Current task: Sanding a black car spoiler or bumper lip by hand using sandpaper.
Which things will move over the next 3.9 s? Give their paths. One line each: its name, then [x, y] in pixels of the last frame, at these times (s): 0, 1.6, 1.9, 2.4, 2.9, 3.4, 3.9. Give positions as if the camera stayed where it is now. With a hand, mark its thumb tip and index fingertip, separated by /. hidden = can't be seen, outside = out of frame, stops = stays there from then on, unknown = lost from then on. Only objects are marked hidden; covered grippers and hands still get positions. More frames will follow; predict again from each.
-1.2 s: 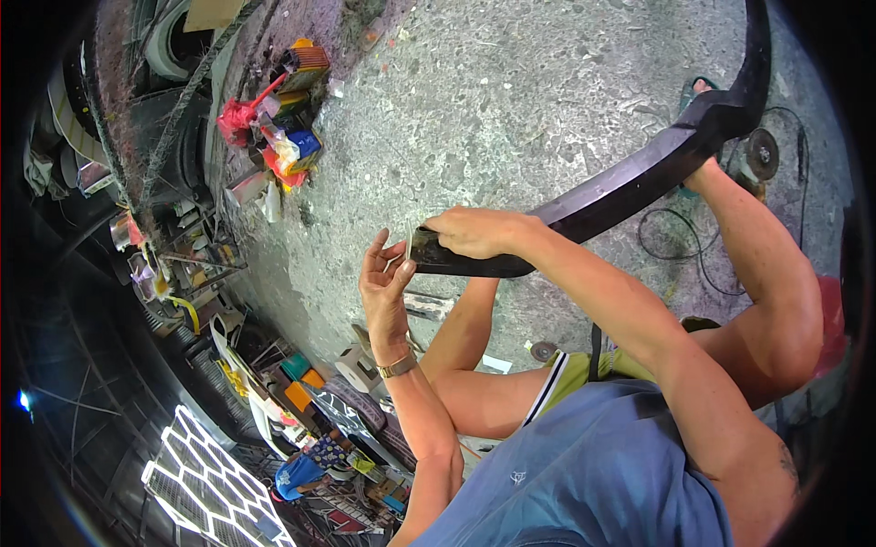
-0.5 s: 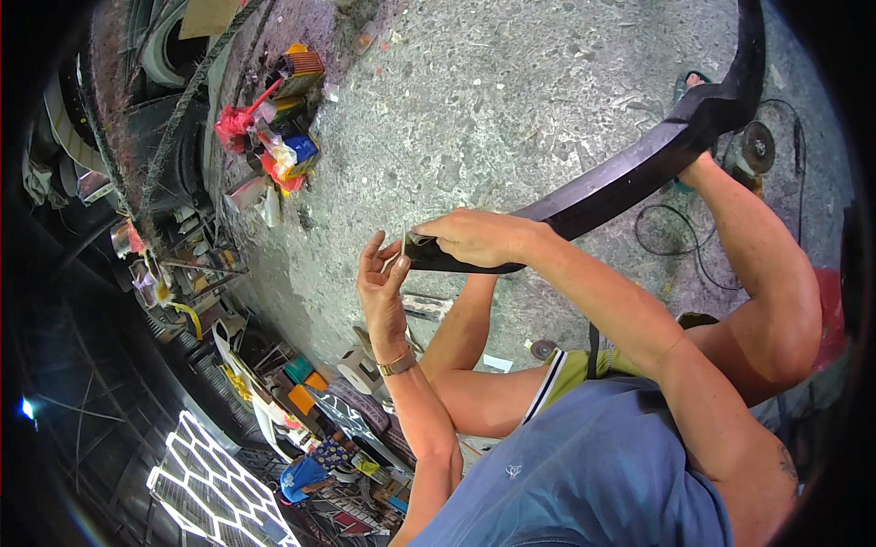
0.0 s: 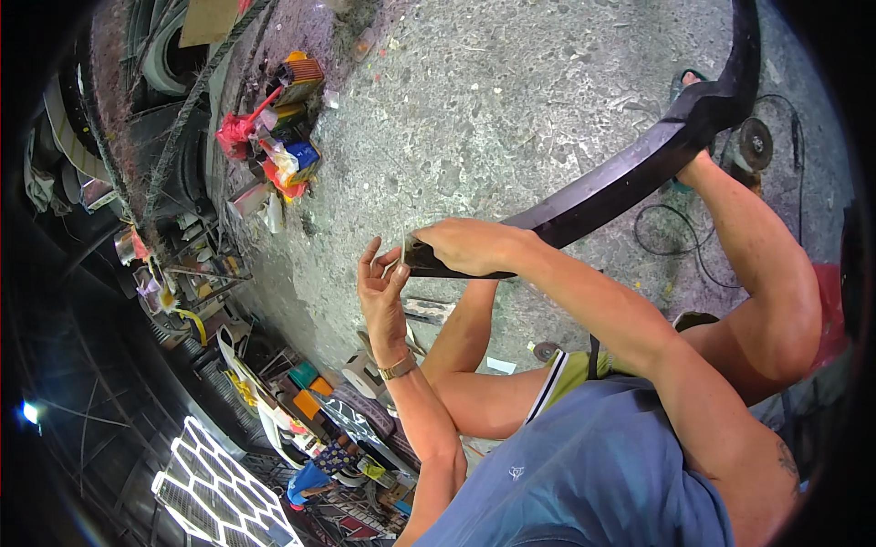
small blue-grey sandpaper piece: [416, 239] [423, 237] [429, 234] [437, 230] [435, 230] [424, 230] [454, 229]
right hand: [440, 248]/[427, 245] [440, 243]/[432, 237] [450, 241]/[434, 232] [453, 252]/[438, 248] [451, 243]/[434, 233] [451, 241]/[440, 235] [478, 229]/[467, 223]

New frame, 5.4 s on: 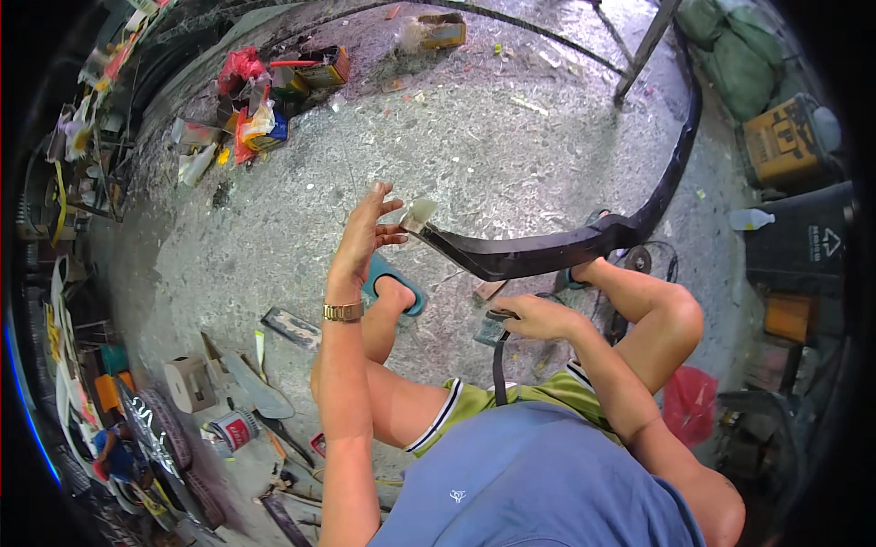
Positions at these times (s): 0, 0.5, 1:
black car bumper lip: [582, 245] [587, 260] [630, 279]
small blue-grey sandpaper piece: [493, 327] [471, 312] [471, 312]
left hand: [374, 183]/[388, 188] [393, 183]/[425, 195] [399, 213]/[436, 191]
right hand: [506, 327]/[492, 311] [511, 306]/[522, 267] [496, 286]/[501, 243]

